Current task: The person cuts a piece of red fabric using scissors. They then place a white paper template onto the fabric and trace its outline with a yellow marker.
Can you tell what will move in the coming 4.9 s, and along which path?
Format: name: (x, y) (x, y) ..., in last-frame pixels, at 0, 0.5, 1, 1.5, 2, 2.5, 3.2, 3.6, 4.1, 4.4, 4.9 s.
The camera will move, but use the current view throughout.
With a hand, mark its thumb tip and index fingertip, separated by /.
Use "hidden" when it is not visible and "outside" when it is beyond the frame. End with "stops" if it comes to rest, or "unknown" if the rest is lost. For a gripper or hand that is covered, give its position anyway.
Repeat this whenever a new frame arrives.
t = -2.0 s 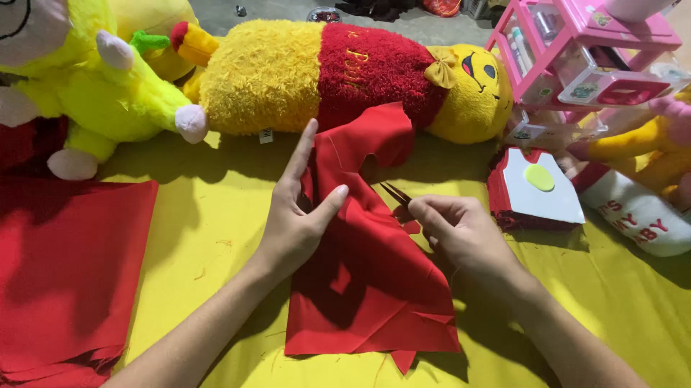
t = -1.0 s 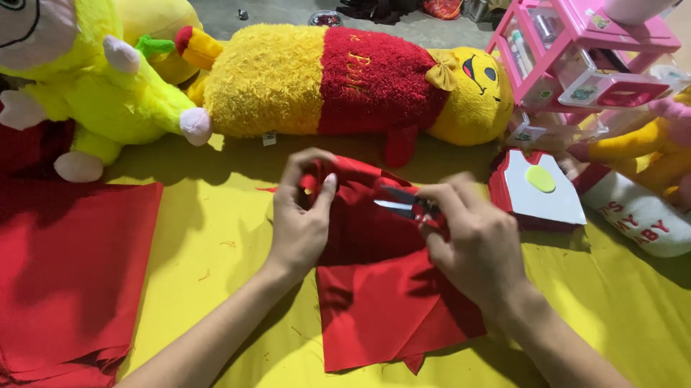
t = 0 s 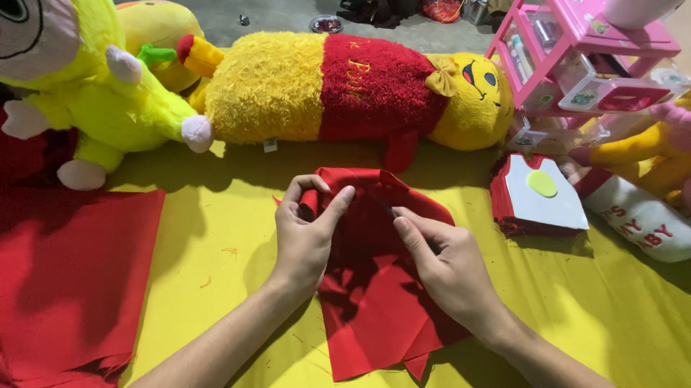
left hand: (349, 189)/(327, 194) (360, 197)/(337, 200) (365, 200)/(341, 202) (365, 201)/(343, 204) (363, 201)/(342, 203) (366, 202)/(344, 203) stops
right hand: (399, 226)/(391, 212) (396, 226)/(385, 212) (396, 223)/(411, 257) (396, 221)/(417, 258) (395, 221)/(415, 256) (394, 220)/(415, 255) (395, 221)/(412, 257) (396, 223)/(416, 258) (395, 224)/(416, 259) (397, 222)/(413, 259) (395, 224)/(403, 256)

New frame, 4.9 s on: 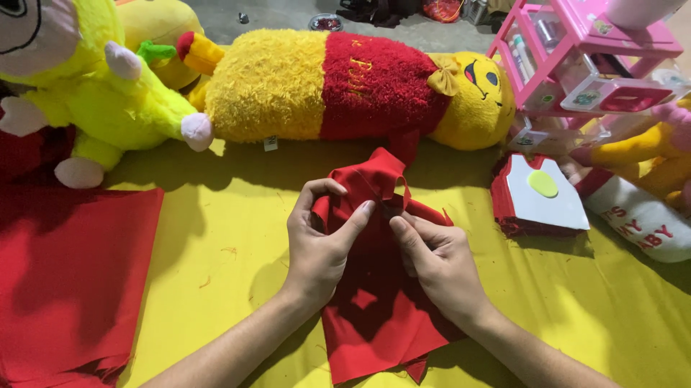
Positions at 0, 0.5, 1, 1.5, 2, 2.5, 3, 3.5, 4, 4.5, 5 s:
small black thread-snip scissors: (394, 216) (393, 216) (393, 215) (392, 215) (397, 211) (405, 218) (405, 226) (410, 225) (399, 230) stops
left hand: (369, 204)/(344, 198) (371, 205)/(346, 197) (370, 204)/(345, 195) (367, 201)/(342, 193) (345, 187)/(322, 173) (363, 208)/(338, 172) (370, 223)/(344, 179) (368, 225)/(349, 183) (376, 235)/(359, 191) (374, 241)/(364, 194) (373, 234)/(358, 188)
right hand: (396, 223)/(403, 255) (396, 223)/(412, 257) (396, 222)/(414, 257) (394, 222)/(407, 258) (403, 219)/(388, 208) (408, 215)/(398, 243) (417, 235)/(403, 229) (426, 232)/(426, 254) (408, 234)/(429, 263) (399, 233)/(424, 261) (414, 242)/(437, 272)

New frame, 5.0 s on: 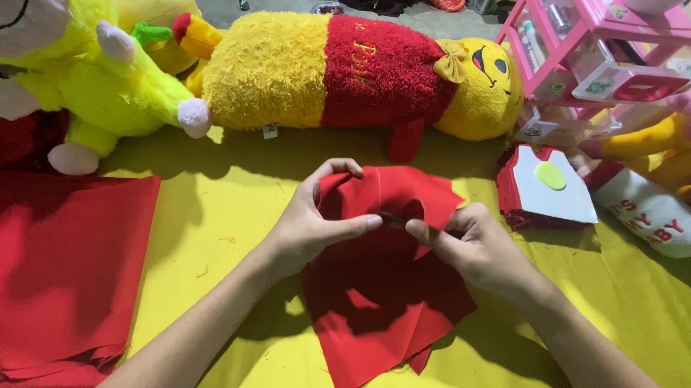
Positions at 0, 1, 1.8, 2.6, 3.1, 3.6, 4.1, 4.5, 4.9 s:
red fabric piece with cut edges: (382, 267) (380, 258) (380, 257) (379, 260) (376, 249) (375, 238) stops
small black thread-snip scissors: (402, 222) (399, 211) (395, 210) (395, 210) (387, 188) (388, 182) stops
left hand: (376, 225)/(361, 177) (366, 195)/(343, 169) (375, 198)/(344, 175) (379, 200)/(345, 166) (373, 189)/(326, 137) (363, 166)/(344, 137) (365, 171)/(328, 129) (370, 173)/(338, 129) (373, 174)/(342, 130)
right hand: (418, 234)/(442, 265) (404, 218)/(417, 253) (399, 218)/(406, 250) (398, 218)/(392, 237) (387, 197)/(376, 198) (388, 186)/(374, 193) (387, 191)/(375, 181) (396, 184)/(393, 222) (394, 186)/(395, 228)

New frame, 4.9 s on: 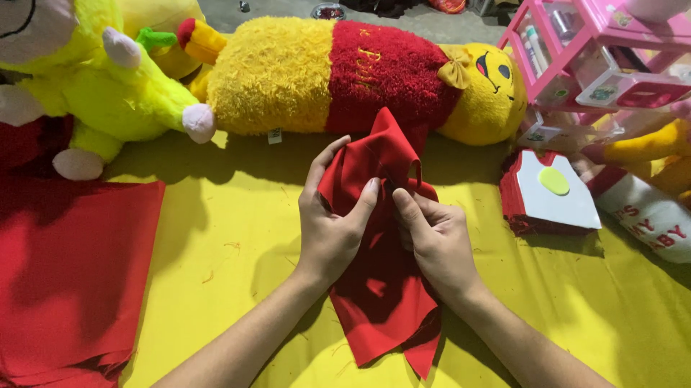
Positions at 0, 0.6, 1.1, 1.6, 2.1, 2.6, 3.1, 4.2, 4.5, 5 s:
left hand: (378, 181)/(346, 137) (380, 183)/(348, 138) (300, 129)/(321, 128) (375, 177)/(342, 134) (378, 182)/(347, 146) (379, 184)/(352, 150) (375, 181)/(345, 144) (380, 187)/(349, 140) (385, 192)/(354, 142) (387, 194)/(360, 141)
right hand: (398, 193)/(399, 235) (397, 197)/(386, 221) (404, 195)/(406, 226) (404, 195)/(406, 229) (400, 196)/(410, 237) (399, 198)/(403, 237) (398, 198)/(399, 233) (398, 198)/(397, 230) (399, 198)/(398, 231) (401, 199)/(405, 236)

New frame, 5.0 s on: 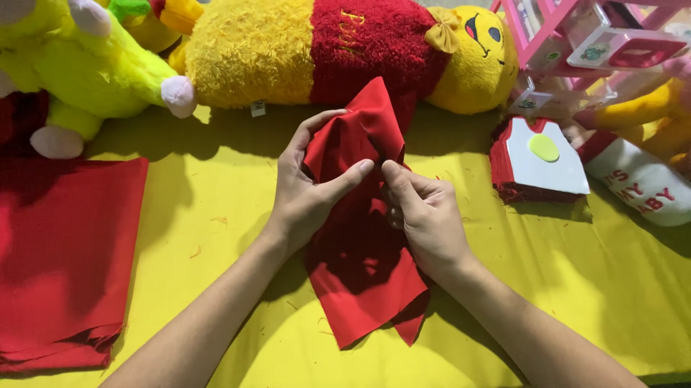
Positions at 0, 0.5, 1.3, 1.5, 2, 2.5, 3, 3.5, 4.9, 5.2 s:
red fabric piece with cut edges: (362, 216) (362, 219) (358, 223) (353, 217) (353, 219) (357, 218) (372, 235) (372, 241) (372, 236) (371, 234)
small black thread-snip scissors: (385, 162) (387, 162) (384, 161) (375, 164) (381, 162) (387, 159) (399, 149) (385, 181) (409, 181) (403, 188)
left hand: (371, 161)/(342, 108) (373, 167)/(347, 111) (347, 135)/(347, 116) (336, 135)/(312, 103) (329, 128)/(328, 101) (341, 144)/(330, 93) (262, 100)/(291, 82) (346, 183)/(346, 126) (359, 190)/(360, 161) (342, 192)/(349, 156)
right hand: (387, 167)/(391, 204) (386, 164)/(390, 203) (387, 165)/(396, 208) (382, 170)/(368, 189) (390, 168)/(372, 182) (396, 162)/(376, 171) (409, 151)/(381, 147) (378, 194)/(369, 165) (401, 186)/(385, 168) (402, 188)/(380, 181)

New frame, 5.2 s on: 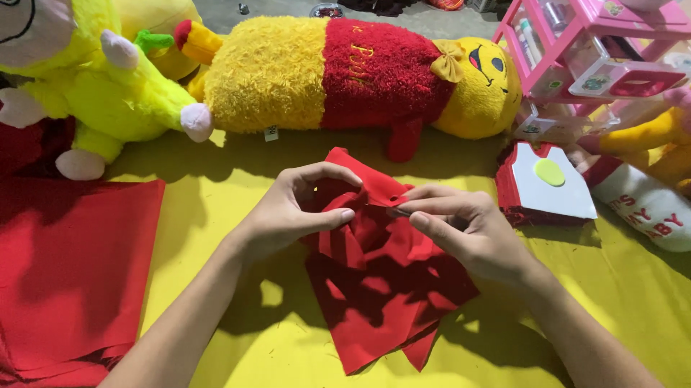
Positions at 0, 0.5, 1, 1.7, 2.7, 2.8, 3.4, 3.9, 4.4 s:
small black thread-snip scissors: (412, 213) (403, 233) (401, 233) (407, 223) (400, 222) (400, 222) (400, 221) (415, 202) (402, 207)
left hand: (353, 216)/(360, 182) (354, 234)/(368, 198) (361, 236)/(378, 189) (363, 222)/(372, 174) (369, 231)/(381, 183) (370, 232)/(383, 181) (367, 229)/(379, 178) (356, 193)/(349, 138) (377, 215)/(372, 154)
right hand: (412, 214)/(391, 207) (412, 234)/(410, 260) (403, 239)/(390, 257) (410, 228)/(391, 209) (412, 229)/(391, 234) (412, 228)/(395, 237) (411, 229)/(390, 222) (421, 212)/(403, 193) (410, 215)/(412, 247)

